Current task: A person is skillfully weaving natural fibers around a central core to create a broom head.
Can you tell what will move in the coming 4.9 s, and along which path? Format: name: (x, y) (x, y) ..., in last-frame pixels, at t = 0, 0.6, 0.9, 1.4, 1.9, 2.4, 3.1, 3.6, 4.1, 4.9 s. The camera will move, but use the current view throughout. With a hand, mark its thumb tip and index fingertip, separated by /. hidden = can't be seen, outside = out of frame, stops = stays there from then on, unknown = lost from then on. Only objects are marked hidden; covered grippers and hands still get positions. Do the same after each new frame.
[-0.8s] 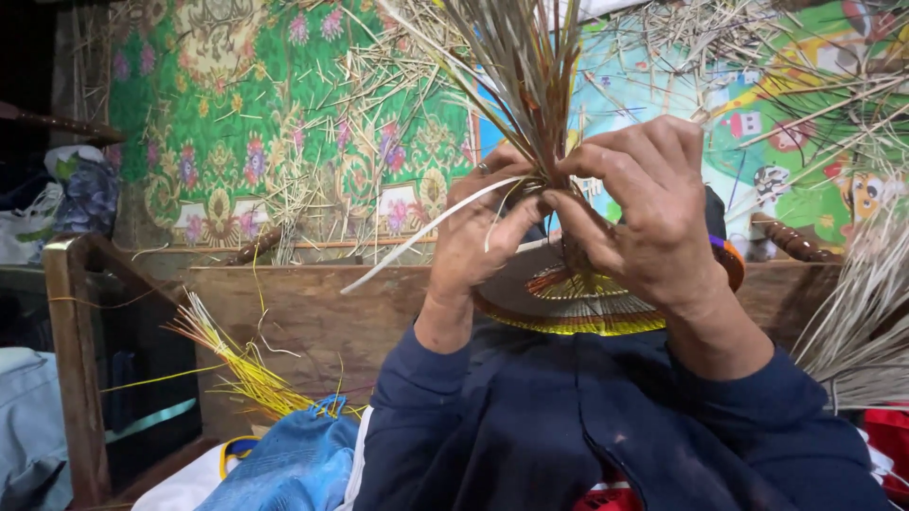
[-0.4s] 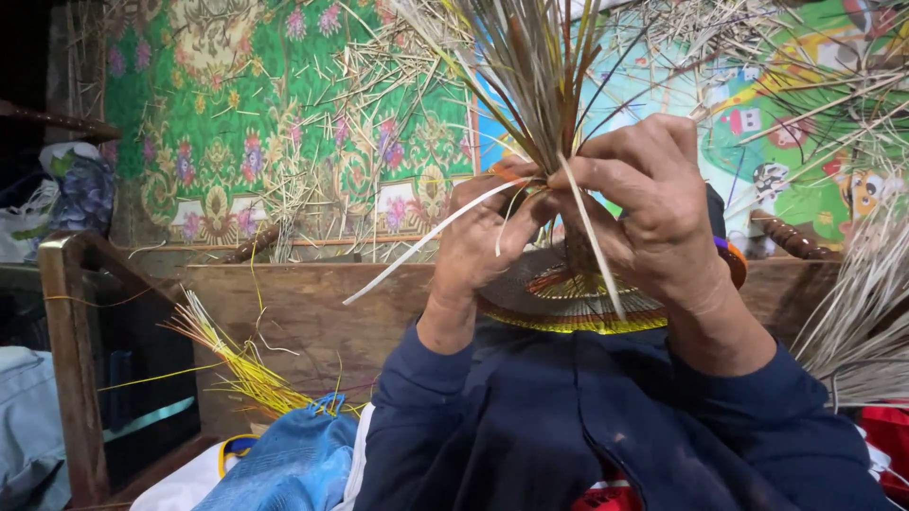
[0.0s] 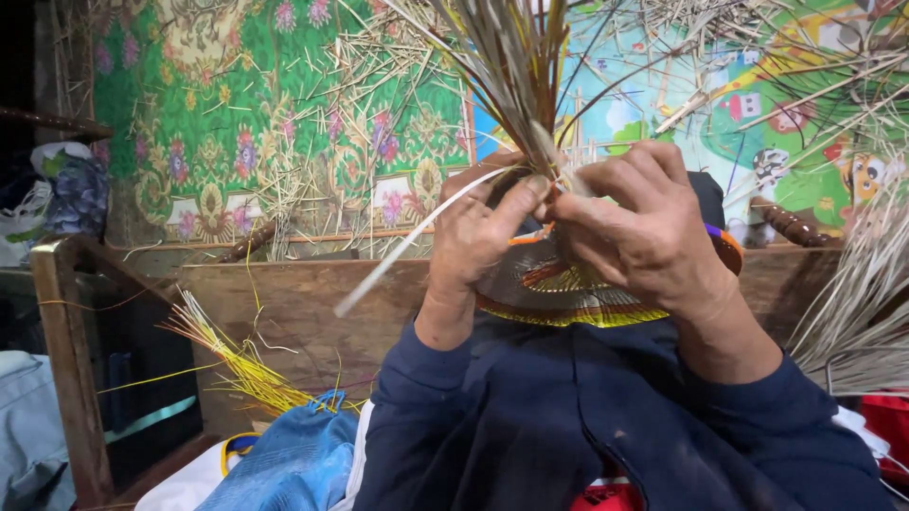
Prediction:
round woven fan with fiber bundle: (568, 227) (563, 236) (565, 235) (551, 229) (541, 230) (532, 234) (534, 234) (536, 233) (535, 227) (527, 232)
left hand: (544, 181)/(552, 163) (543, 186)/(560, 175) (544, 197)/(533, 189) (532, 167)/(550, 161) (522, 188)/(533, 169) (530, 197)/(527, 214) (531, 184)/(533, 185) (527, 185)/(539, 172) (515, 196)/(524, 181) (504, 194)/(518, 175)
right hand: (556, 214)/(558, 206) (565, 214)/(573, 211) (576, 194)/(553, 172) (683, 227)/(681, 178) (536, 190)/(533, 155) (532, 190)/(527, 196) (530, 187)/(524, 188) (541, 220)/(536, 229) (534, 193)/(527, 161) (526, 211)/(533, 197)

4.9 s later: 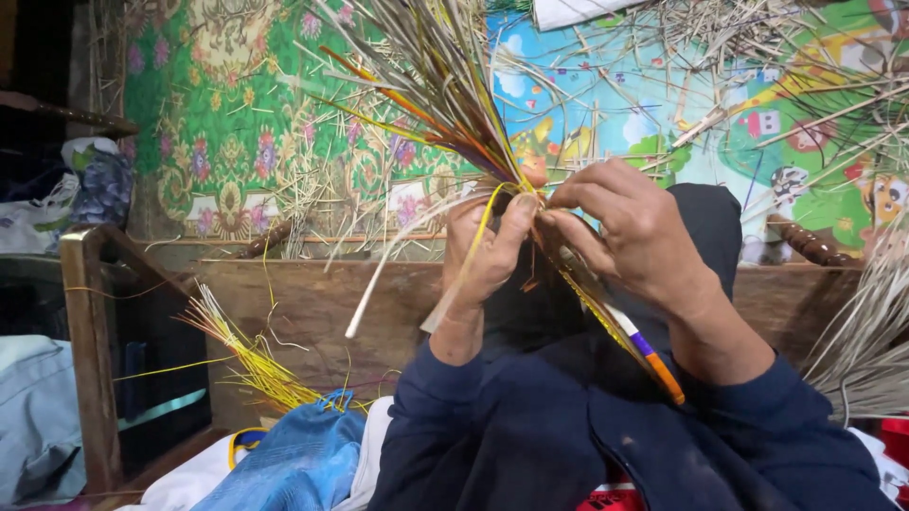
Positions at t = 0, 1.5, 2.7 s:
left hand: (528, 196)/(541, 179) (522, 183)/(521, 190) (530, 179)/(546, 165)
right hand: (548, 213)/(555, 200) (550, 183)/(538, 170) (556, 151)/(564, 134)

